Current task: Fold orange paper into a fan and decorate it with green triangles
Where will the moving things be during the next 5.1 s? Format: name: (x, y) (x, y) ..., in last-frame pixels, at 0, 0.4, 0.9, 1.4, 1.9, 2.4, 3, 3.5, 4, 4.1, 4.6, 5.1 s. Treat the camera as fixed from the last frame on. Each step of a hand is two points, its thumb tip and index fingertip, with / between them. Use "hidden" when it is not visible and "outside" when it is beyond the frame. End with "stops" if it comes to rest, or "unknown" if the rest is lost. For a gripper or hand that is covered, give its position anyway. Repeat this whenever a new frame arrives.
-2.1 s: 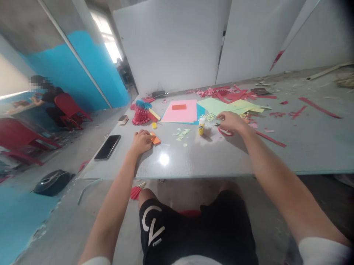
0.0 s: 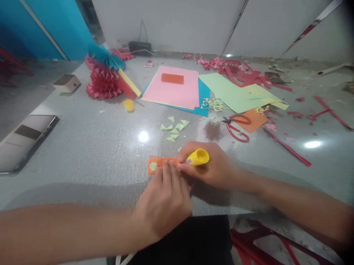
yellow glue stick: (195, 158) (195, 158) (194, 159) (205, 149) (193, 164) (209, 124) (202, 157) (192, 172) (216, 146) (216, 144) (220, 131) (219, 127)
right hand: (179, 166)/(183, 165) (179, 164)/(186, 165) (179, 164)/(184, 164) (186, 157)/(192, 158) (185, 165)/(192, 167) (211, 121)/(212, 118) (190, 158)/(197, 156) (182, 172)/(184, 172) (200, 148)/(209, 149) (200, 147)/(208, 147) (204, 132)/(209, 132) (205, 128)/(209, 128)

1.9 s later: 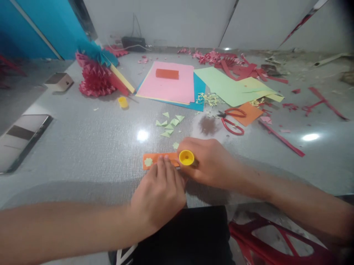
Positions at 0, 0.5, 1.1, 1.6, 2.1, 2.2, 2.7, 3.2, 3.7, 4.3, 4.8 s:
yellow glue stick: (186, 158) (201, 117) (193, 151) (185, 166) (207, 139) (207, 137) (211, 124) (210, 120) (213, 115) (222, 106) (219, 106)
accordion-folded orange paper: (163, 161) (164, 160) (164, 160) (163, 160) (164, 160) (164, 159) (164, 160) (164, 159) (175, 158) stops
left hand: (180, 174)/(174, 163) (186, 176)/(172, 165) (184, 175)/(173, 166) (178, 173)/(171, 168) (185, 176)/(172, 164) (185, 176)/(172, 164) (185, 176)/(172, 164) (185, 177)/(173, 166) (183, 162)/(169, 170) (170, 144)/(172, 145) (166, 145)/(172, 147)
right hand: (179, 160)/(186, 161) (202, 114)/(204, 112) (182, 152)/(189, 149) (176, 167)/(178, 167) (192, 141)/(201, 142) (192, 140)/(201, 141) (197, 126)/(202, 126) (197, 122)/(202, 122) (200, 114)/(206, 116) (221, 95)/(226, 100) (215, 97)/(220, 98)

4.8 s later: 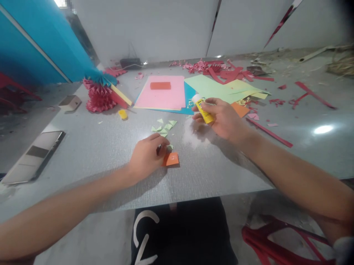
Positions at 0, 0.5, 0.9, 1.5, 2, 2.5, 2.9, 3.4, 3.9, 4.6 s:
yellow glue stick: (203, 109) (196, 111) stops
small green paper flower cutout: (170, 147) (170, 147) (170, 147) (172, 148) hidden hidden hidden (179, 159) stops
left hand: (161, 147)/(167, 149) (161, 149)/(168, 150) (161, 157)/(167, 157) (168, 168)/(171, 175) (167, 168)/(170, 174) (167, 166)/(172, 170) stops
right hand: (198, 102)/(204, 102) (191, 112)/(200, 102) (197, 123)/(203, 104) (177, 148)/(169, 148) (177, 148)/(177, 148) (179, 157)/(179, 160) (179, 158)/(180, 160) (179, 153)/(183, 152) (178, 158)/(181, 154) (179, 157)/(185, 152)

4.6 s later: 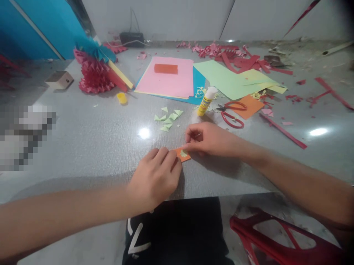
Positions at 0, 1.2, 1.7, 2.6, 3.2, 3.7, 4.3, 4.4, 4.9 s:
accordion-folded orange paper: (180, 155) (180, 155) (177, 155) (171, 143) (170, 135) (172, 137) (173, 137) (177, 133) (182, 130)
left hand: (171, 160)/(174, 165) (175, 161)/(177, 164) (185, 158)/(182, 146) (176, 139)/(178, 141) (175, 134)/(177, 130) (178, 137)/(179, 135) (178, 138)/(182, 136) (177, 136)/(182, 134) (178, 134)/(184, 131)
right hand: (184, 151)/(191, 146) (188, 148)/(192, 145) (187, 137)/(191, 138) (179, 142)/(177, 137) (185, 129)/(190, 130) (181, 135)/(181, 129) (185, 131)/(188, 136) (187, 127)/(190, 132) (190, 124)/(190, 124)

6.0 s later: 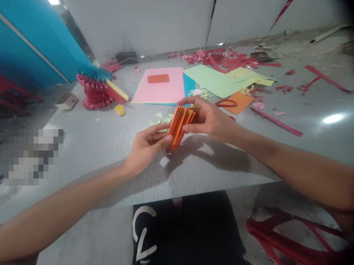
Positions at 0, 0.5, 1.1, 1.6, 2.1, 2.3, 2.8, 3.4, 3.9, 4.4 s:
accordion-folded orange paper: (181, 127) (179, 123) (174, 119) (174, 115) (175, 115) (175, 118) (172, 129) (172, 130) (169, 128) (170, 128)
left hand: (173, 136)/(174, 125) (172, 134)/(172, 127) (165, 128)/(167, 124) (163, 123)/(158, 120) (162, 124)/(157, 121) (164, 125)/(161, 120) (175, 137)/(167, 125) (176, 142)/(169, 124) (175, 137)/(166, 124) (175, 145)/(168, 124)
right hand: (182, 131)/(179, 107) (184, 121)/(185, 105) (186, 114)/(189, 100) (188, 112)/(189, 96) (190, 112)/(189, 95) (187, 116)/(186, 100) (179, 131)/(176, 112) (180, 134)/(174, 112) (176, 137)/(173, 117) (175, 139)/(172, 117)

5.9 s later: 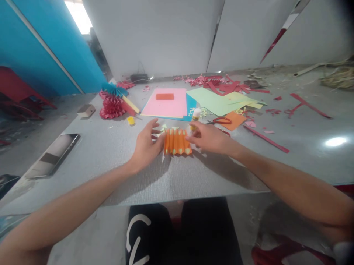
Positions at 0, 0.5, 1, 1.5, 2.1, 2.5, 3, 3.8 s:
accordion-folded orange paper: (177, 141) (178, 142) (174, 148) (175, 149) (177, 148) (179, 142) stops
left hand: (164, 134)/(160, 121) (169, 146)/(174, 138) (171, 148)/(176, 136) (169, 147)/(171, 146) (177, 155)/(178, 140) (177, 147)/(176, 150) (181, 148)/(180, 155) (180, 148)/(183, 150)
right hand: (186, 138)/(186, 127) (186, 140)/(180, 131) (177, 152)/(172, 139) (179, 148)/(173, 141) (183, 153)/(172, 136) (182, 143)/(177, 130) (178, 143)/(179, 141) (179, 135)/(182, 141)

